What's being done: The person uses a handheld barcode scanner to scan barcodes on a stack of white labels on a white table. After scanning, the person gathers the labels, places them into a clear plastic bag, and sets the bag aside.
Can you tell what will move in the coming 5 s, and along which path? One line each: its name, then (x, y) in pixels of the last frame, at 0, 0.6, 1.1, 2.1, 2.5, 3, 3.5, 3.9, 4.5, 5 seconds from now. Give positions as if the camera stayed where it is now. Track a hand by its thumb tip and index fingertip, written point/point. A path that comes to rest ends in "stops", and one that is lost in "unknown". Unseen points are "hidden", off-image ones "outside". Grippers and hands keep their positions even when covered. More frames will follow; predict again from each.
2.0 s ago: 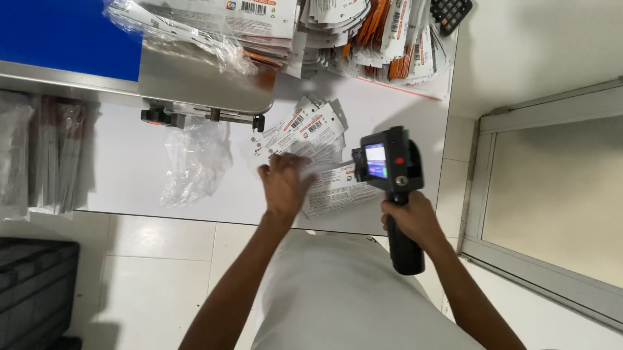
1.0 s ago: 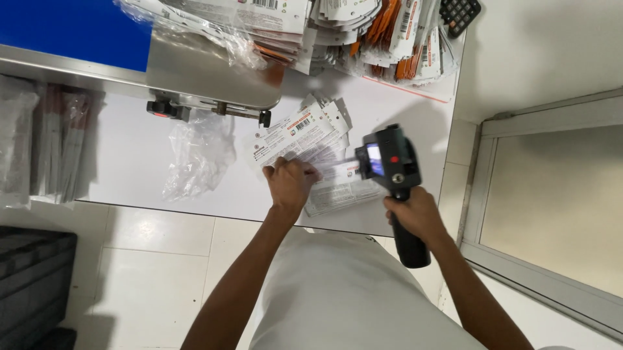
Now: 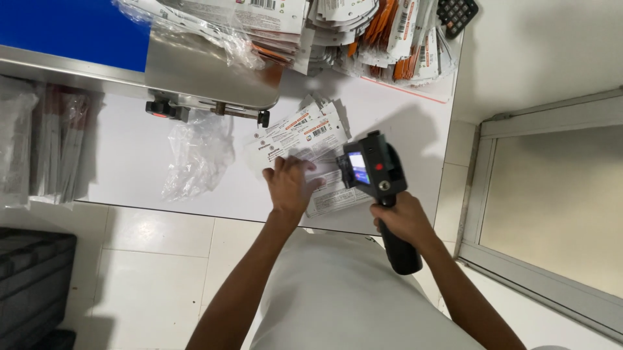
black handheld scanner: (382, 183) (392, 182) (374, 186) (415, 180) (374, 182) (403, 183) (415, 180) (392, 185) (408, 184) (408, 176)
left hand: (319, 181)/(311, 171) (297, 161)/(285, 148) (318, 184)/(313, 179) (308, 175)/(306, 173) (319, 185)/(314, 175) (294, 163)/(286, 152) (311, 179)/(311, 177) (312, 173)/(304, 162) (283, 168)/(273, 153) (317, 186)/(315, 183)
right hand: (367, 208)/(373, 216) (371, 210)/(377, 219) (360, 212)/(369, 221) (392, 206)/(395, 212) (361, 211)/(365, 220) (382, 208)/(385, 220) (391, 208)/(394, 217) (369, 214)/(376, 222) (385, 208)/(390, 216) (388, 204)/(394, 212)

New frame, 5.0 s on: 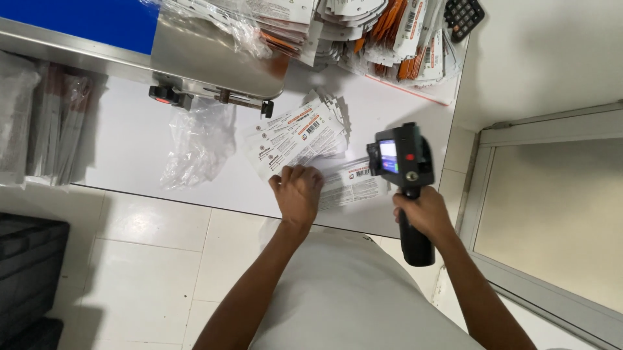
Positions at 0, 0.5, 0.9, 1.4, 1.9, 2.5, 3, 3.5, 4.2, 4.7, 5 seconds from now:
black handheld scanner: (408, 174) (377, 185) (429, 177) (379, 188) (415, 184) (424, 170) (438, 180) (435, 182) (373, 184) (418, 177) (375, 184)
fanned pile of white labels: (302, 131) (302, 131) (302, 131) (302, 131) (302, 131) (302, 131) (299, 134) (288, 120) stops
left hand: (317, 181)/(315, 178) (325, 187)/(321, 175) (317, 181)/(315, 179) (323, 190)/(318, 178) (284, 166)/(274, 152) (400, 287)/(431, 242) (310, 165)/(302, 153) (323, 173)/(316, 169) (321, 180)/(312, 174) (295, 161)/(286, 160) (315, 183)/(310, 177)
right hand: (387, 201)/(393, 210) (363, 212)/(368, 223) (402, 202)/(403, 212) (365, 212)/(370, 220) (390, 209)/(393, 217) (411, 200)/(409, 199) (413, 206)/(411, 208) (410, 208)/(408, 219) (359, 209)/(366, 219) (395, 202)/(396, 214) (361, 209)/(366, 219)

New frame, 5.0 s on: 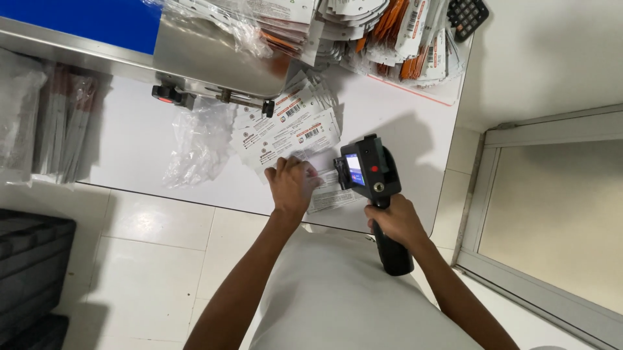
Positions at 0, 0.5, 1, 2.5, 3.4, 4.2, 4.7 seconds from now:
black handheld scanner: (376, 185) (391, 183) (416, 177) (411, 172) (396, 182) (417, 179) (373, 183)
left hand: (316, 183)/(311, 177) (305, 169)/(288, 154) (300, 169)/(297, 166) (311, 172)/(308, 171) (305, 165)/(293, 155) (311, 176)/(309, 174) (318, 183)/(310, 178)
right hand: (361, 210)/(366, 220) (371, 206)/(378, 216) (390, 201)/(399, 207) (390, 198)/(397, 207) (374, 209)/(380, 218) (393, 205)/(395, 217) (360, 207)/(368, 218)

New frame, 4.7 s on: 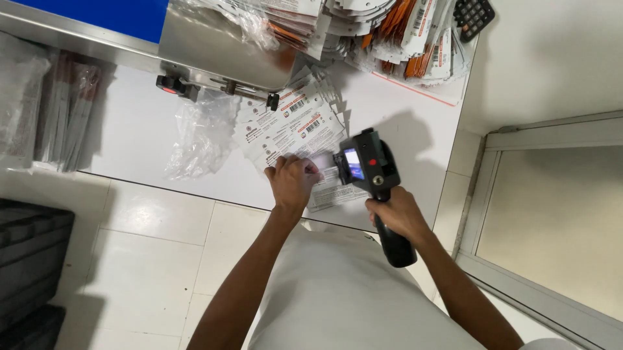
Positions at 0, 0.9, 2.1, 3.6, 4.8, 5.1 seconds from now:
black handheld scanner: (375, 179) (407, 172) (388, 173) (424, 175) (434, 170) (437, 169)
left hand: (319, 179)/(312, 174) (314, 173)/(312, 171) (315, 173)/(310, 161) (297, 161)/(294, 159) (348, 189)/(324, 170) (315, 177)/(309, 172)
right hand: (362, 203)/(370, 214) (386, 199)/(388, 209) (368, 200)/(376, 214) (400, 202)/(402, 212) (414, 200)/(412, 195) (416, 200)/(414, 194)

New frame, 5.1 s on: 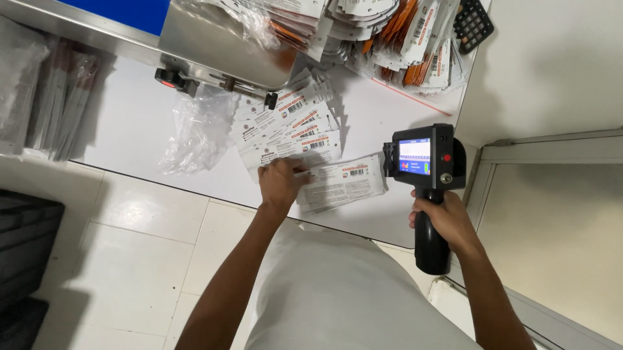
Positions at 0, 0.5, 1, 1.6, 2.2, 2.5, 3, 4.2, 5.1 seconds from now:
black handheld scanner: (432, 176) (384, 181) (413, 176) (379, 177) (372, 182) (411, 177) (384, 179) (397, 173) (411, 175)
left hand: (311, 179)/(305, 174) (318, 186)/(311, 168) (310, 174)/(307, 174) (311, 180)/(306, 177) (311, 180)/(308, 179) (295, 165)/(293, 166) (312, 182)/(307, 179) (310, 177)/(307, 177) (309, 177)/(306, 176)
right hand: (410, 206)/(408, 199) (365, 207)/(371, 219) (389, 201)/(394, 211) (368, 200)/(377, 216) (358, 208)/(362, 221) (388, 201)/(392, 215) (369, 200)/(377, 214) (382, 198)/(389, 209) (389, 200)/(392, 214)

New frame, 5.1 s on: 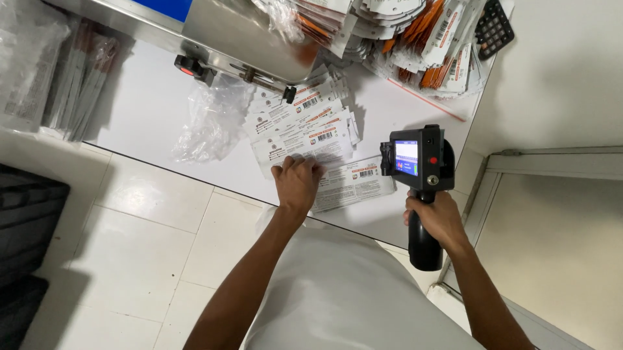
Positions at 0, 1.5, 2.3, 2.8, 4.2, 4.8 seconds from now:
black handheld scanner: (424, 178) (384, 185) (397, 182) (422, 177) (420, 176) (379, 185)
left hand: (319, 173)/(316, 172) (323, 179)/(316, 167) (308, 163)/(296, 151) (302, 162)/(294, 159) (295, 158)/(282, 143) (327, 185)/(321, 178)
right hand: (400, 202)/(403, 216) (370, 209)/(377, 221) (379, 204)/(384, 218) (402, 199)/(405, 214) (400, 200)/(405, 209) (372, 209)/(379, 222)

